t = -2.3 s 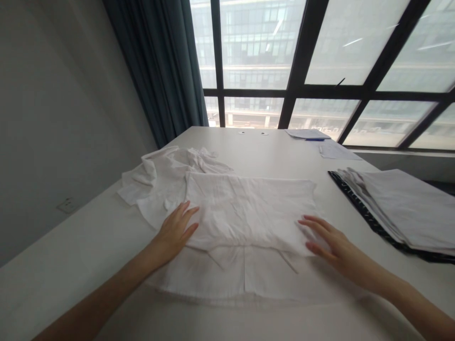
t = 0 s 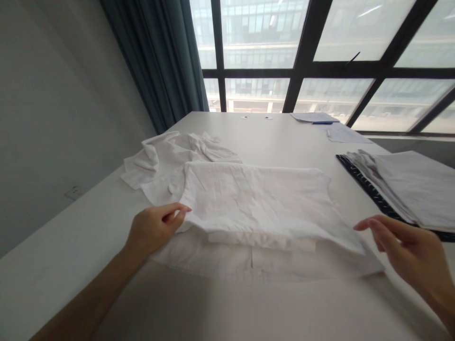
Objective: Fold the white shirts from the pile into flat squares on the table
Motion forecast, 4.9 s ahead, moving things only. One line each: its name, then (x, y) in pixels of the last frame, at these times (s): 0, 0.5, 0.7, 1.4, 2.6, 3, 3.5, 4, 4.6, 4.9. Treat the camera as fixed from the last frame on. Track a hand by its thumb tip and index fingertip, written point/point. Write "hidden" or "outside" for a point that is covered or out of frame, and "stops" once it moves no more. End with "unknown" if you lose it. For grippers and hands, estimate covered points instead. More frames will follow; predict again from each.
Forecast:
right hand: (364, 223)/(357, 232) (307, 250)/(297, 237) (319, 244)/(308, 239) (310, 256)/(291, 245) (313, 263)/(292, 249) (327, 257)/(303, 244) (302, 261)/(288, 245) (304, 255)/(288, 247) (305, 268)/(283, 260) (310, 281)/(287, 269)

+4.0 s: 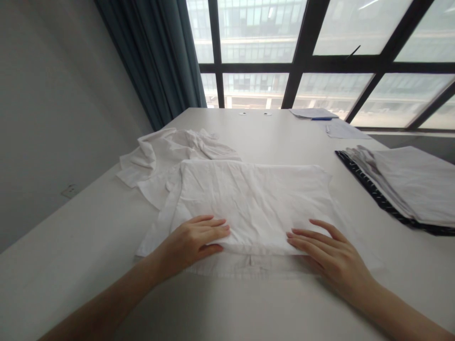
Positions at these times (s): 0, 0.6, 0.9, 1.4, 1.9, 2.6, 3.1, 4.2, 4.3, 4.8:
left hand: (223, 248)/(230, 235) (220, 254)/(245, 251) (208, 265)/(242, 257) (219, 280)/(241, 257) (187, 203)/(188, 191) (185, 211)/(188, 194) (202, 218)/(210, 210) (218, 266)/(217, 260) (215, 261)/(222, 257) (214, 265)/(216, 265)
right hand: (303, 251)/(287, 243) (303, 264)/(282, 256) (309, 276)/(285, 265) (311, 272)/(299, 267) (335, 216)/(334, 207) (340, 229)/(353, 226) (329, 223)/(327, 217) (333, 211)/(327, 200) stops

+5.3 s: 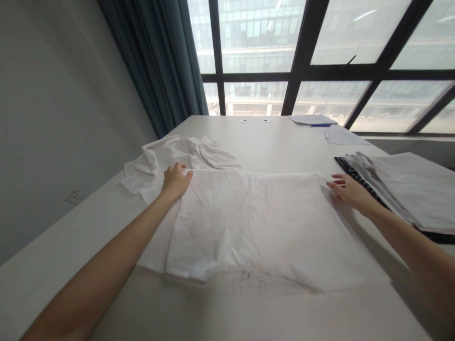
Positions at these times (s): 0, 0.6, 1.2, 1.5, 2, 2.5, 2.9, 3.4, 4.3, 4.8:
right hand: (325, 182)/(328, 181) (318, 175)/(318, 175) (320, 176)/(320, 171) (294, 185)/(288, 176) (300, 189)/(298, 178) (301, 223)/(290, 205) (302, 277)/(272, 255) (308, 280)/(282, 272) (307, 310)/(276, 246) (280, 205)/(268, 198)

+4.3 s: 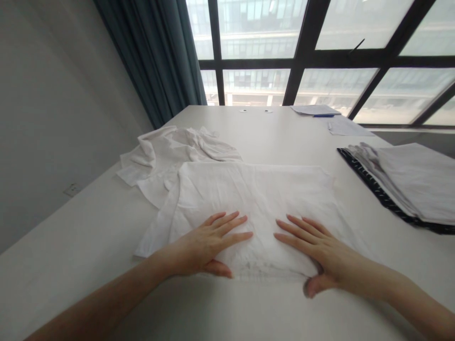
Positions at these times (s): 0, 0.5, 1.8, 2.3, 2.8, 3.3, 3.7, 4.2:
left hand: (232, 279)/(251, 236) (245, 194)/(247, 181) (210, 181)/(207, 168) (244, 213)/(246, 192) (247, 235)/(263, 214) (245, 258)/(274, 248) (249, 246)/(267, 227) (220, 189)/(225, 176)
right hand: (307, 297)/(277, 236) (281, 196)/(269, 189) (306, 176)/(307, 167) (271, 199)/(263, 184) (270, 197)/(262, 186) (287, 184)/(284, 173) (297, 178)/(295, 169) (298, 178)/(296, 170)

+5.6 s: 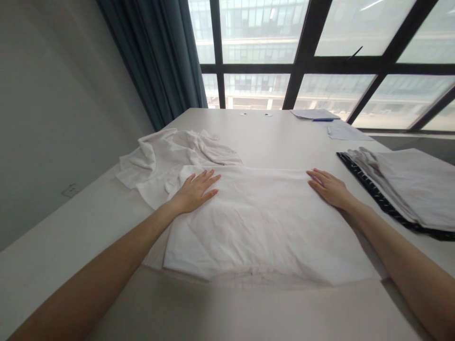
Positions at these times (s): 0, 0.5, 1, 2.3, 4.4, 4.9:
white shirt: (257, 224) (258, 225) (258, 224) (255, 226) (306, 226) (254, 231)
right hand: (310, 180)/(307, 173) (314, 179)/(313, 172) (314, 179)/(313, 173) (270, 216)/(266, 198) unknown

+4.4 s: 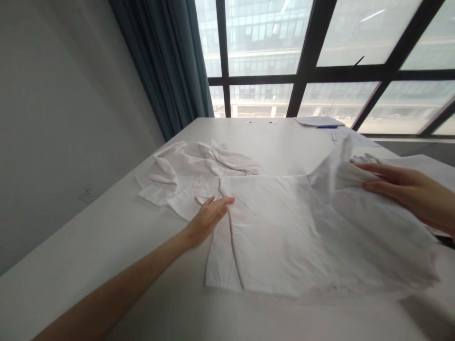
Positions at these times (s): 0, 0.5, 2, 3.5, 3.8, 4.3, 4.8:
white shirt: (313, 230) (262, 234) (270, 208) stops
left hand: (229, 206)/(237, 201) (231, 163)/(235, 167) (226, 217)/(218, 212) (229, 209)/(226, 214) (225, 208)/(218, 188) (242, 237)/(247, 229) (240, 235)/(244, 238)

